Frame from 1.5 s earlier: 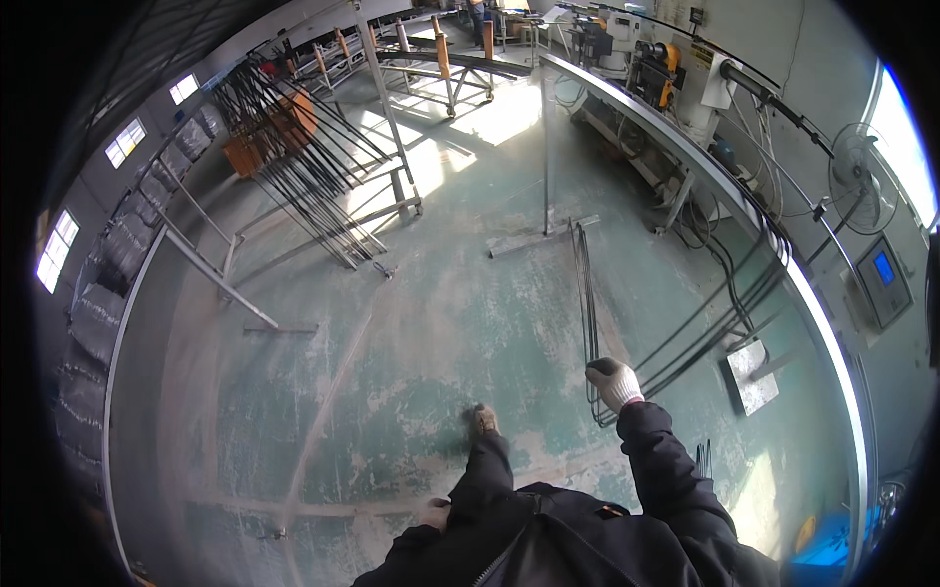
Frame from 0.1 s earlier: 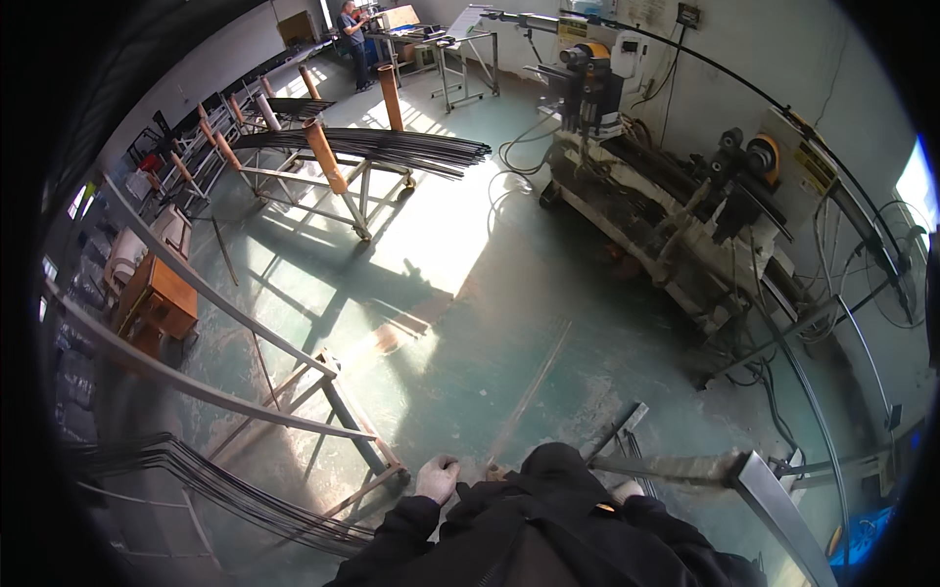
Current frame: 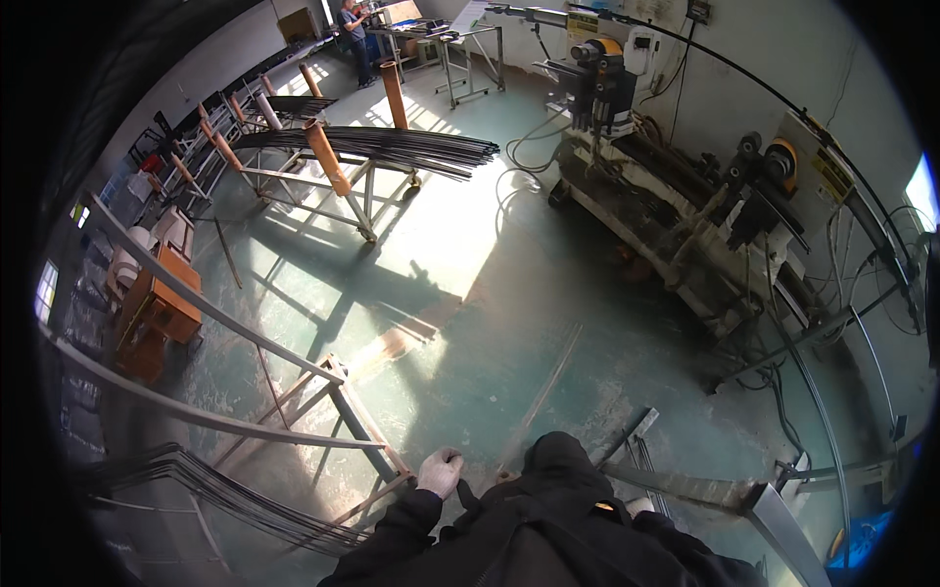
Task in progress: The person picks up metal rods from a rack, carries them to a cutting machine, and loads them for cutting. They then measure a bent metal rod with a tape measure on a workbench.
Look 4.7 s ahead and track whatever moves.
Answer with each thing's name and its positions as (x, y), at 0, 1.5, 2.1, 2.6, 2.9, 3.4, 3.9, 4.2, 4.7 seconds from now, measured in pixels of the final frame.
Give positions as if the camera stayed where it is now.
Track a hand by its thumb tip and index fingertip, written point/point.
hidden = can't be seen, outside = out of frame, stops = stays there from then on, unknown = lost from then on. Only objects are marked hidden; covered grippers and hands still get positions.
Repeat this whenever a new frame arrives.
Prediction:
bundle of long black metal rods: hidden (379, 144) (379, 140) (377, 120) (375, 118) (362, 124) (365, 109) (386, 111) (470, 150)
left hand: (457, 454)/(456, 453) (362, 210)/(361, 215) (370, 177)/(369, 181) (381, 160)/(382, 163) (383, 158)/(385, 161) (379, 133)/(383, 136) (363, 122)/(365, 123) (376, 114)/(375, 115) (372, 107)/(371, 105)
right hand: (615, 512)/(624, 513) (460, 154)/(468, 143) (461, 154)/(462, 156) (446, 134)/(451, 136) (443, 131)/(449, 133) (448, 128)/(461, 128) (517, 133)/(524, 133) (472, 101)/(477, 101) (553, 112)/(554, 110)

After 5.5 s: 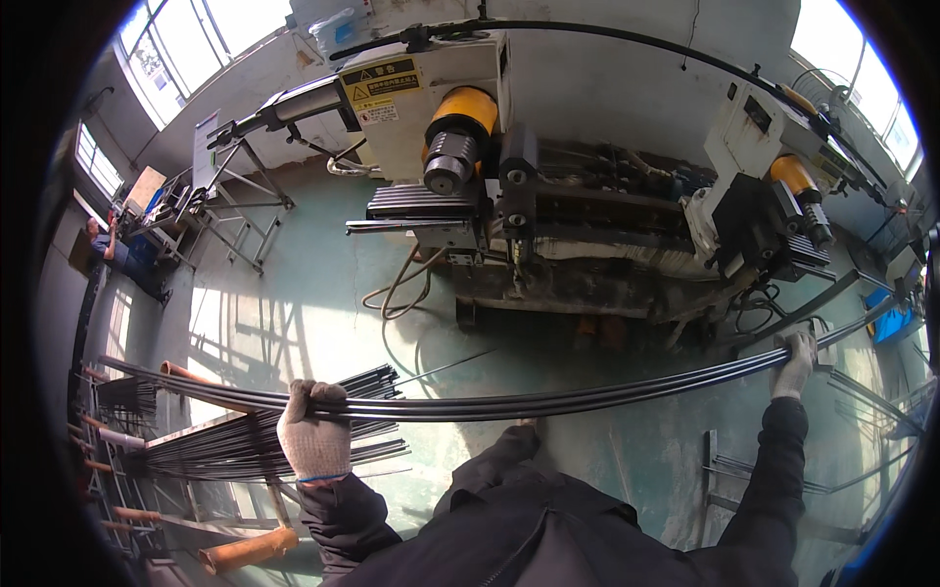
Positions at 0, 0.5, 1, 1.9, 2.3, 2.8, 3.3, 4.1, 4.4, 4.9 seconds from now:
bundle of long black metal rods: (551, 405) (628, 290) (683, 254) (696, 250) (695, 244) (693, 245) (673, 255) (656, 231) (667, 236) (670, 273)
left hand: (292, 384)/(298, 385) (446, 241)/(452, 241) (582, 208)/(585, 207) (637, 201)/(646, 201) (580, 190)/(588, 192) (579, 192)/(592, 199) (583, 214)/(581, 206) (576, 206)/(576, 205) (588, 211)/(590, 206) (584, 223)/(576, 209)
right hand: (783, 342)/(789, 343) (844, 323)/(840, 327) (853, 314)/(851, 317) (746, 239)/(725, 248) (721, 218)/(715, 221) (735, 211)/(718, 230) (740, 218)/(727, 236) (747, 226)/(736, 230) (747, 226)/(738, 229) (757, 249)/(744, 257)

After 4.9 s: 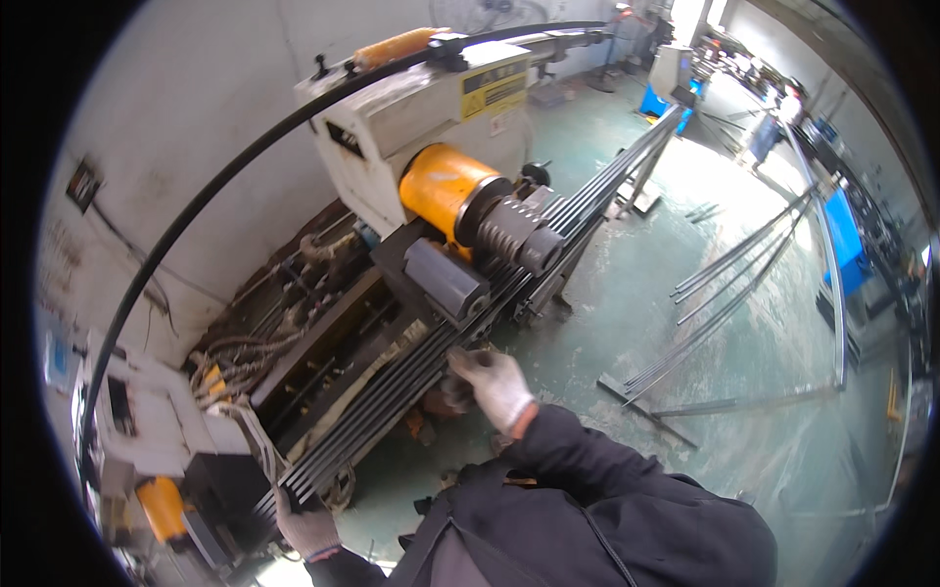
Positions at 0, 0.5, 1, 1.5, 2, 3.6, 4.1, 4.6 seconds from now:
bundle of long black metal rods: (419, 370) (457, 338) (451, 344) (461, 310) (477, 301) (398, 414) (361, 415) (332, 447)
left hand: (297, 491)/(281, 478) (270, 493)/(271, 481) (277, 479)/(284, 468) (304, 473)/(280, 470) (341, 432)/(352, 422) (367, 451)/(364, 440) (293, 447)/(293, 453) (291, 443)/(296, 459)
right hand: (460, 350)/(455, 363) (614, 182)/(600, 190) (585, 177)/(578, 177) (591, 170)/(586, 173) (622, 143)/(617, 146) (629, 156)/(620, 154) (529, 379)/(533, 379) (308, 422)/(339, 412)

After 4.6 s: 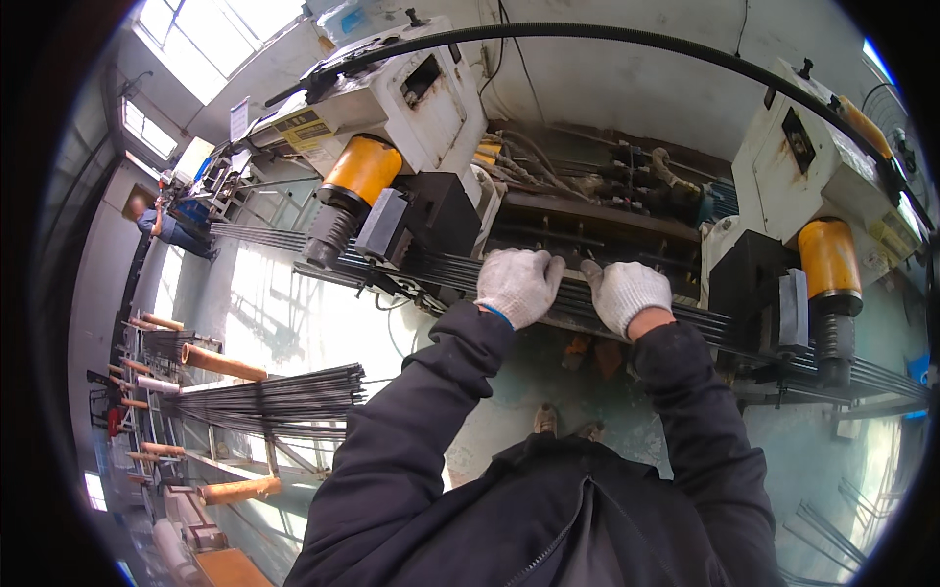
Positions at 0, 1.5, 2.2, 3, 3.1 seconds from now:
bundle of long black metal rods: (573, 298) (566, 288) (583, 290) (543, 277) (543, 276)
left hand: (555, 259)/(539, 271) (500, 245)/(492, 249) (501, 232)/(486, 245) (342, 147)/(334, 138) (312, 134)/(304, 125)
right hand: (591, 265)/(612, 286) (611, 264)/(630, 288) (609, 258)/(623, 284) (616, 256)/(632, 279) (616, 255)/(632, 279)

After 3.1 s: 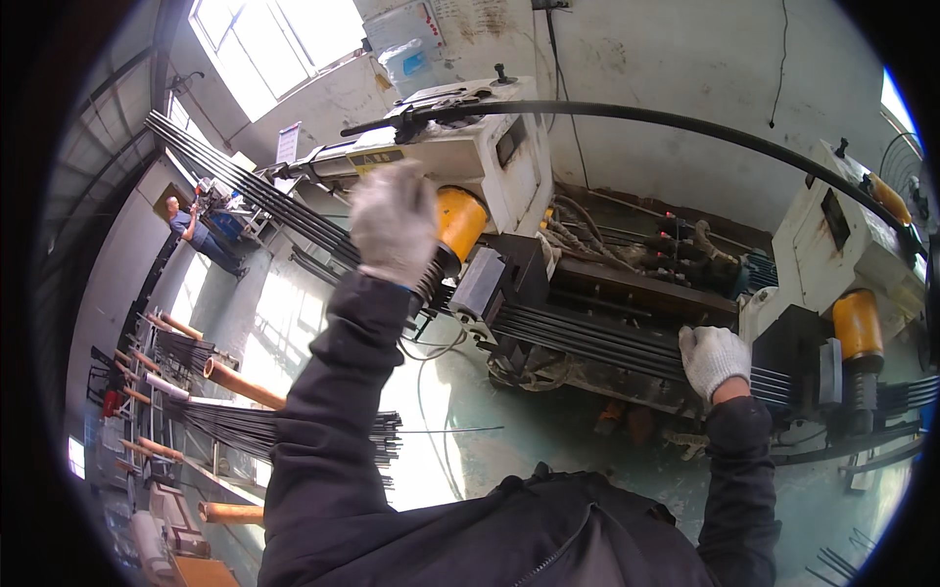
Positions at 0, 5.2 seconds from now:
bundle of long black metal rods: (617, 346) outside
left hand: (425, 178)/(417, 167) outside
right hand: (688, 330)/(698, 351) (606, 485)/(629, 455)

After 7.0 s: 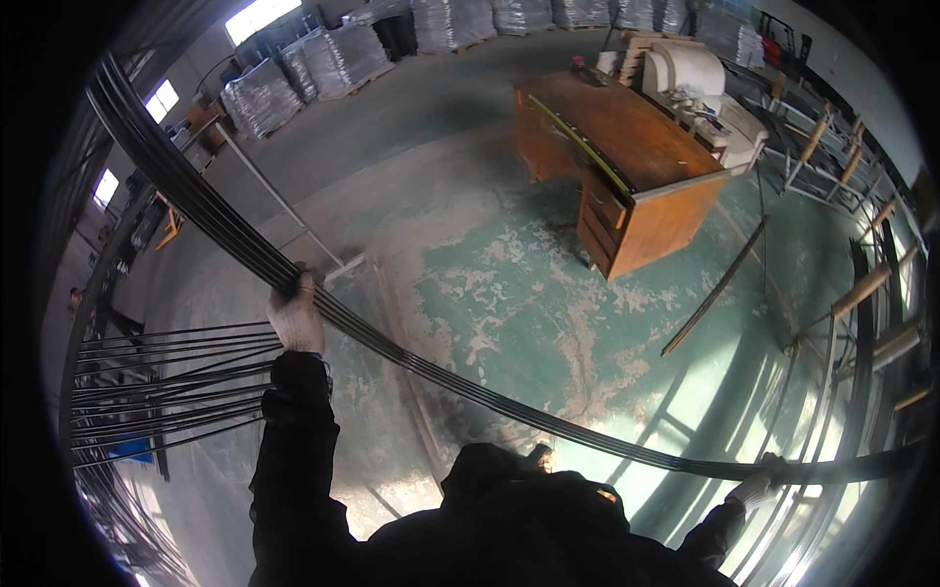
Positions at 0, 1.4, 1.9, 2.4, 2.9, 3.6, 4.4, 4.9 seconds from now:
bundle of long black metal rods: (529, 417) (388, 110) (384, 105) (383, 100) (375, 94) (371, 90) (377, 91) (366, 91)
left hand: (306, 277)/(303, 270) (289, 129)/(287, 131) (285, 138)/(283, 141) (280, 146)/(278, 149) (283, 154)/(282, 157) (275, 140)/(274, 144) stops
right hand: (777, 465)/(776, 456) (504, 86)/(504, 88) (463, 85)/(464, 85) (455, 76)/(455, 78) (452, 57)/(453, 58) (447, 60)/(451, 62) (450, 63)/(453, 64) (454, 63)/(458, 64)

